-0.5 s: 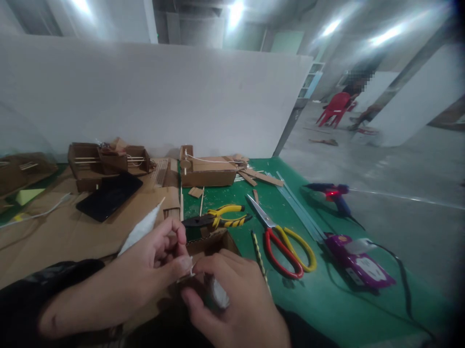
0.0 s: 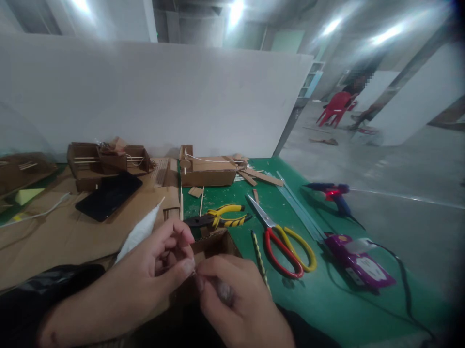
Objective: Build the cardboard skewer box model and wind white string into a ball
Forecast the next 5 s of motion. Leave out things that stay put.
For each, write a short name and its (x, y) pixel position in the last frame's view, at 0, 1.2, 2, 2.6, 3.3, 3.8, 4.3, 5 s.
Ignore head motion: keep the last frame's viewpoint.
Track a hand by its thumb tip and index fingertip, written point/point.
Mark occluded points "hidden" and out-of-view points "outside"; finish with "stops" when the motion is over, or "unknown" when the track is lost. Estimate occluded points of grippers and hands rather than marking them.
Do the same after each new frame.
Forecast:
ball of white string: (225, 292) (225, 299) (228, 297) (237, 295) (242, 288) (239, 288) (232, 285) (228, 287)
left hand: (194, 257)/(190, 249) (198, 262)/(197, 272) (204, 268)/(194, 263) (198, 269)/(190, 275) (196, 271)/(188, 277) (205, 278)/(204, 252) (200, 270)/(196, 275) (196, 269)/(192, 276)
right hand: (205, 281)/(200, 294) (201, 263)/(206, 284) (206, 261)/(210, 278) (219, 257)/(218, 272) (212, 266)/(217, 267) (209, 265)/(213, 268) (200, 271)/(201, 274) (200, 276)/(203, 282)

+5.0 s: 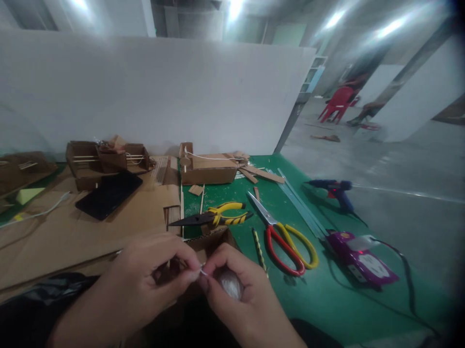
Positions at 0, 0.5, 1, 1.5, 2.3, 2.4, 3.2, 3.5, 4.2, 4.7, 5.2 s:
left hand: (196, 267)/(193, 274) (198, 267)/(195, 276) (204, 270)/(197, 277) (200, 266)/(202, 272) (199, 268)/(201, 271) (199, 267)/(197, 270) (197, 268)/(190, 278) (197, 268)/(191, 280) (195, 273)/(193, 284) (196, 258)/(188, 274) (195, 267)/(190, 280)
right hand: (200, 274)/(204, 281) (216, 268)/(216, 273) (208, 273)/(203, 275) (213, 269)/(212, 278) (208, 270)/(207, 279) (209, 271)/(206, 280) (215, 268)/(210, 279) (216, 268)/(214, 280) (215, 274)/(209, 283) (215, 274)/(203, 281) (216, 275)/(213, 287)

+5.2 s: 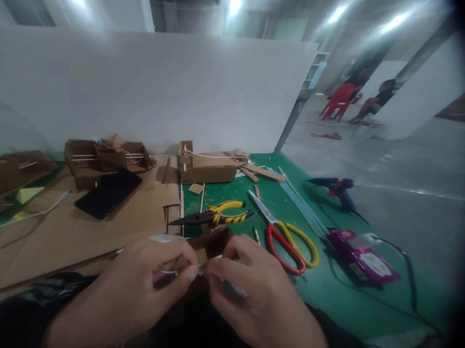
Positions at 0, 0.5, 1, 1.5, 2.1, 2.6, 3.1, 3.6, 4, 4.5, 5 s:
left hand: (195, 266)/(190, 279) (189, 271)/(187, 282) (190, 267)/(187, 282) (197, 267)/(191, 283) (197, 268)/(190, 284) (191, 281)/(191, 282) (189, 270)/(186, 285) (188, 270)/(186, 286) (188, 279)/(190, 288) (194, 274)/(194, 301) (191, 281)/(202, 283)
right hand: (216, 275)/(213, 287) (217, 275)/(213, 285) (217, 279)/(212, 285) (200, 286)/(210, 285) (211, 284)/(212, 297) (212, 278)/(211, 294) (213, 283)/(212, 301) (215, 287)/(219, 302) (211, 290)/(221, 304) (217, 295)/(227, 307) (217, 291)/(222, 306)

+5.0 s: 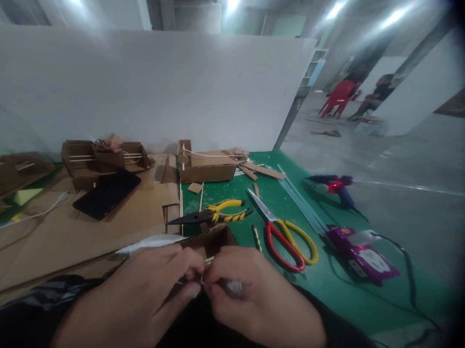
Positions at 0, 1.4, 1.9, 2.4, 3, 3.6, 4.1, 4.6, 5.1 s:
ball of white string: (233, 287) (235, 291) (235, 288) (237, 286) (237, 290) (237, 289) (239, 288) (238, 294) (245, 290)
left hand: (190, 280)/(200, 282) (184, 276)/(186, 291) (184, 277)/(185, 291) (189, 280)/(196, 279) (186, 281)/(178, 301) (191, 283)/(199, 280) (191, 280)/(196, 289) (191, 284)/(190, 299) (193, 281)/(192, 295)
right hand: (215, 290)/(220, 305) (213, 294)/(211, 298) (212, 289)/(205, 296) (214, 283)/(209, 293) (216, 289)/(217, 301) (214, 287)/(215, 299) (216, 286)/(208, 296) (218, 294)/(215, 307) (217, 292)/(207, 298)

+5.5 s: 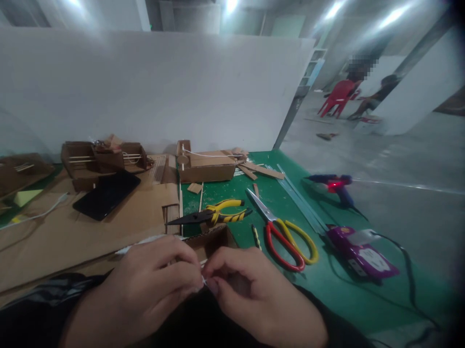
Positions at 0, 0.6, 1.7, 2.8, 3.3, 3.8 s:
left hand: (188, 274)/(196, 290) (185, 277)/(193, 297) (183, 283)/(186, 306) (184, 271)/(194, 291) (176, 272)/(195, 289) (178, 273)/(194, 290)
right hand: (212, 283)/(206, 289) (218, 290)/(215, 301) (221, 287)/(216, 297) (221, 286)/(222, 295) (226, 288)/(227, 300) (227, 288)/(228, 299)

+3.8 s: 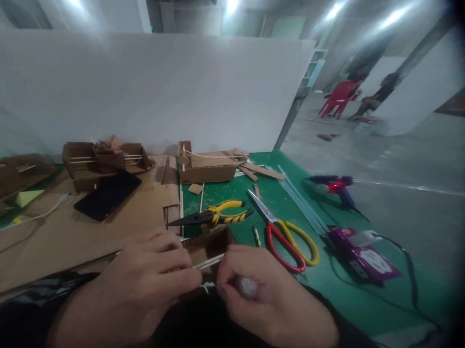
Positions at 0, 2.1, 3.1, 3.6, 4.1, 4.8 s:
ball of white string: (248, 288) (250, 319) (188, 273) (197, 290) (202, 298) (181, 243)
left hand: (179, 274)/(195, 292) (172, 306)/(185, 270) (185, 301)/(191, 242) (179, 305)/(196, 251) (190, 323)/(216, 272) (181, 256)/(188, 224)
right hand: (228, 290)/(229, 301) (256, 249)/(210, 256) (193, 253)/(197, 266) (221, 227)/(214, 234) (208, 232)/(205, 243) (204, 310)/(193, 321)

